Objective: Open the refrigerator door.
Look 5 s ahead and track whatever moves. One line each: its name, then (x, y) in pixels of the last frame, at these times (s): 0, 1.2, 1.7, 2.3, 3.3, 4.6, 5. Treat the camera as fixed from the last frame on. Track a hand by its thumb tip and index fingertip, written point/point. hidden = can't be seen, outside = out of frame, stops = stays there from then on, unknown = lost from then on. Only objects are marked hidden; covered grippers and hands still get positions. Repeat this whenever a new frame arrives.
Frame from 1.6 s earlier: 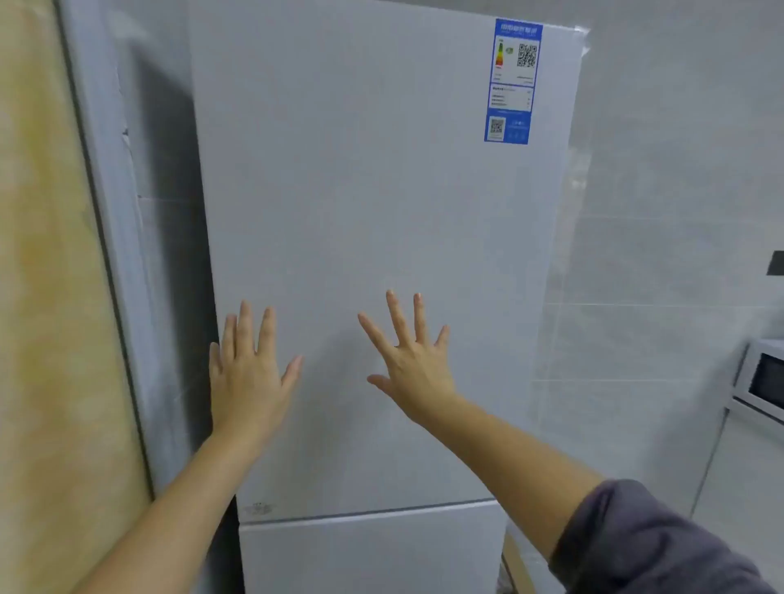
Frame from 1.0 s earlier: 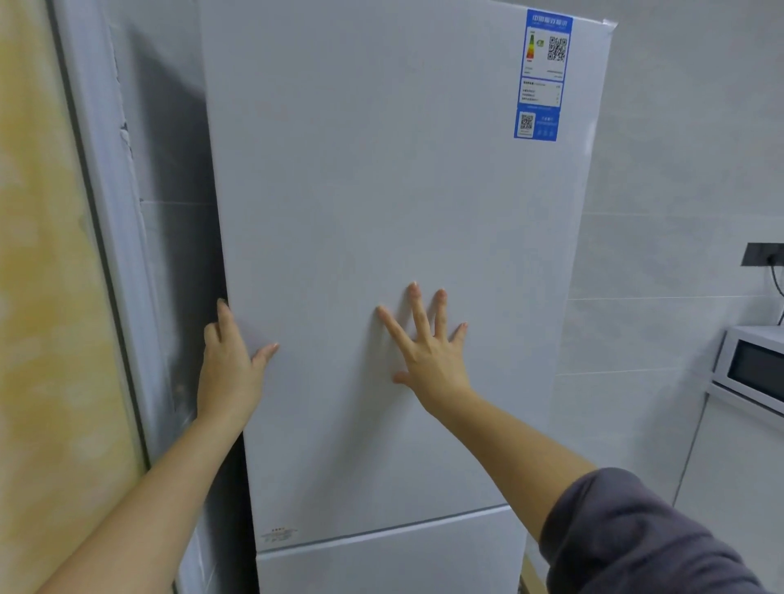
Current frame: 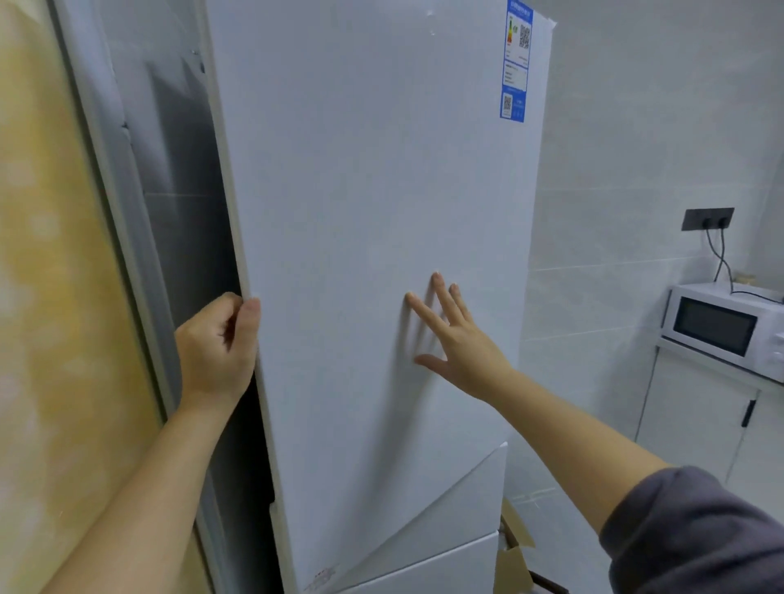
white refrigerator door: (392, 269) (543, 335) (688, 320) (717, 298) (662, 251) (655, 245) (647, 244)
left hand: (254, 294)/(250, 333) (756, 341)/(758, 169) outside outside outside outside outside
right hand: (415, 356)/(412, 291) (660, 526)/(606, 383) outside outside outside outside outside

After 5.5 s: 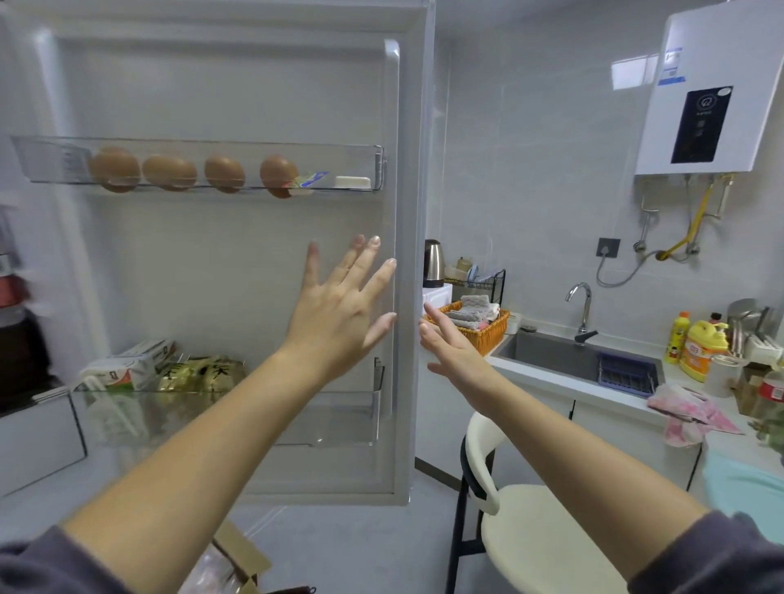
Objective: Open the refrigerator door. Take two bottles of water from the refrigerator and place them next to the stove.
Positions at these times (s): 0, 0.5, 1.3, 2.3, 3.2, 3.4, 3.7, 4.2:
left hand: (391, 309)/(383, 261) (211, 431)/(186, 366) outside outside outside outside outside outside
right hand: (419, 322)/(424, 300) (310, 417)/(310, 357) outside outside outside outside outside outside

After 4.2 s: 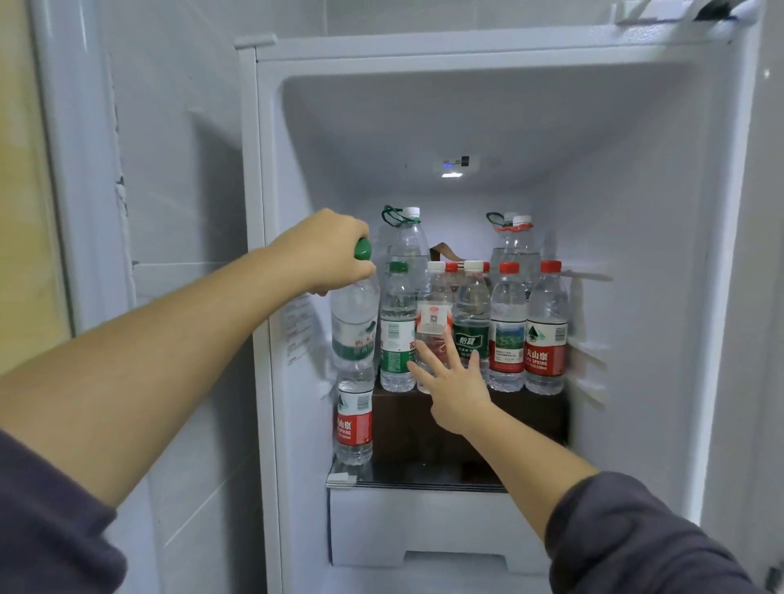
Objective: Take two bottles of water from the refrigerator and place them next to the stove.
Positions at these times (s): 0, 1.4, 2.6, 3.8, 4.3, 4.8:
green-capped water bottle: (355, 312) (460, 415) (461, 414) (487, 549) (491, 564) (523, 549)
red-capped water bottle: (353, 414) (356, 403) (406, 412) (401, 551) (392, 560) (415, 554)
left hand: (370, 259)/(352, 261) (366, 362)/(368, 336) (423, 355)/(422, 370) (421, 568)/(395, 529) outside/(396, 567) outside/(424, 582)
right hand: (438, 401)/(409, 357) (437, 427)/(459, 402) (438, 430)/(461, 404) (463, 582)/(485, 545) outside/(479, 586) outside/(507, 577)

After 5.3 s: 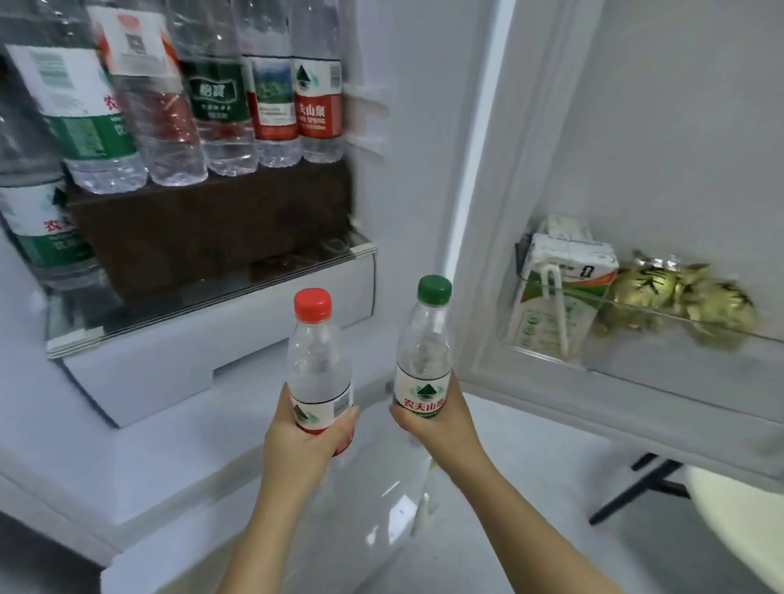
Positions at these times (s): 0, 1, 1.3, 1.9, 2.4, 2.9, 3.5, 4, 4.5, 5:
green-capped water bottle: (424, 355) outside hidden hidden hidden hidden hidden hidden hidden hidden
left hand: (354, 415)/(326, 393) outside outside unknown
right hand: (391, 409)/(411, 374) outside outside unknown

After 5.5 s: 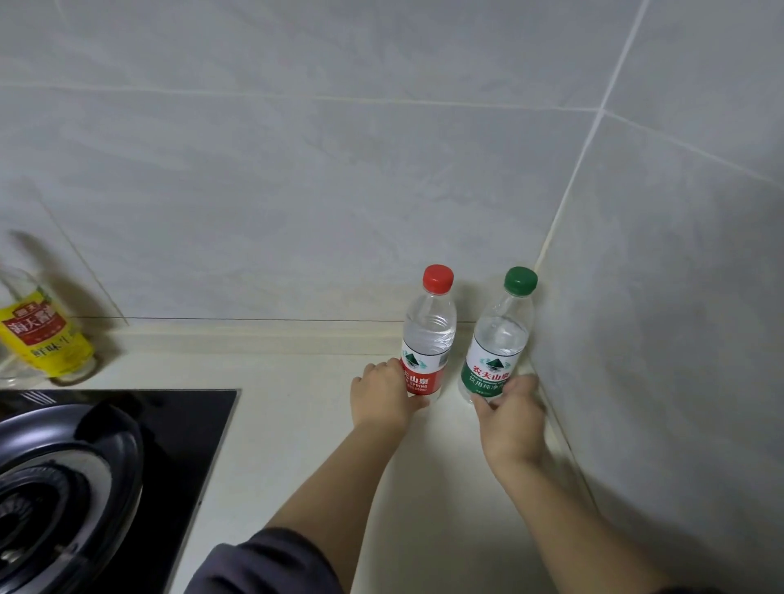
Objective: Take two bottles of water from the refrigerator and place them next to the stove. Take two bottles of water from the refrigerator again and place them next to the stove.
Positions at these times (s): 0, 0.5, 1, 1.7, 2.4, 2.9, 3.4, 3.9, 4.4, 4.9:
green-capped water bottle: (497, 338) (505, 315) (505, 317) (504, 319) (502, 357) hidden hidden hidden hidden hidden
red-capped water bottle: (428, 336) (448, 314) (457, 314) (458, 316) (440, 351) hidden hidden hidden hidden hidden
left hand: (426, 390)/(399, 371) (444, 371)/(418, 353) (453, 370)/(425, 350) (451, 372)/(419, 353) outside unknown
right hand: (474, 395)/(505, 394) (488, 376)/(505, 376) (497, 373)/(509, 369) (503, 376)/(511, 371) outside/(304, 558) unknown

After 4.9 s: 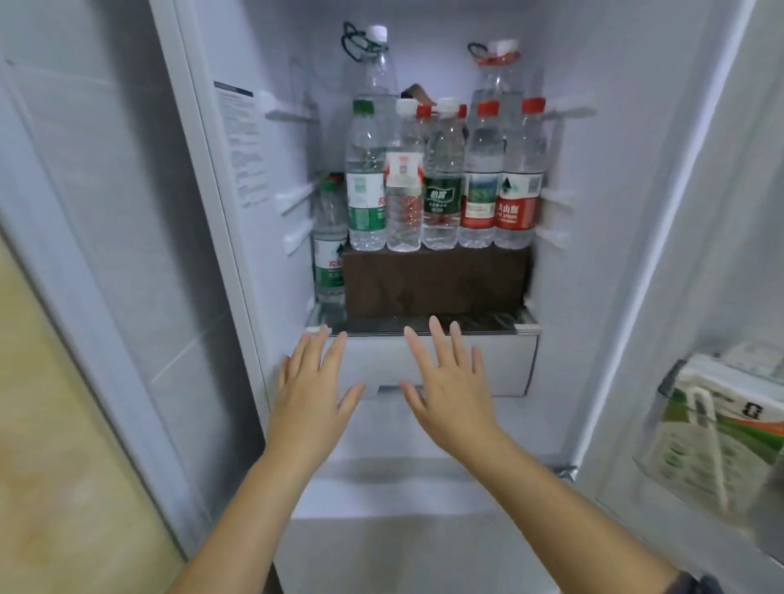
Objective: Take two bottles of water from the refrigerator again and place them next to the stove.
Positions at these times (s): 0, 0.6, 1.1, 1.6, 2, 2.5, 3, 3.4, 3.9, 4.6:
green-capped water bottle: (330, 245) (330, 245) (330, 252) (329, 250) (322, 236) (399, 269) (401, 275) (433, 266) (448, 268) (448, 269)
left hand: (362, 377)/(339, 330) (337, 234)/(331, 196) (335, 206)/(333, 183) (332, 193)/(325, 189) (329, 175)/(319, 165) (413, 205)/(400, 201) (420, 211)/(410, 205) (401, 200)/(385, 217) (324, 224)/(327, 192) (346, 201)/(344, 175)
right hand: (402, 377)/(411, 325) (412, 302)/(410, 258) (410, 305)/(411, 261) (410, 304)/(410, 259) (405, 293)/(407, 249) (440, 293)/(422, 249) (386, 291)/(403, 260) (418, 277)/(432, 254) (433, 281)/(446, 254) (434, 282)/(445, 253)

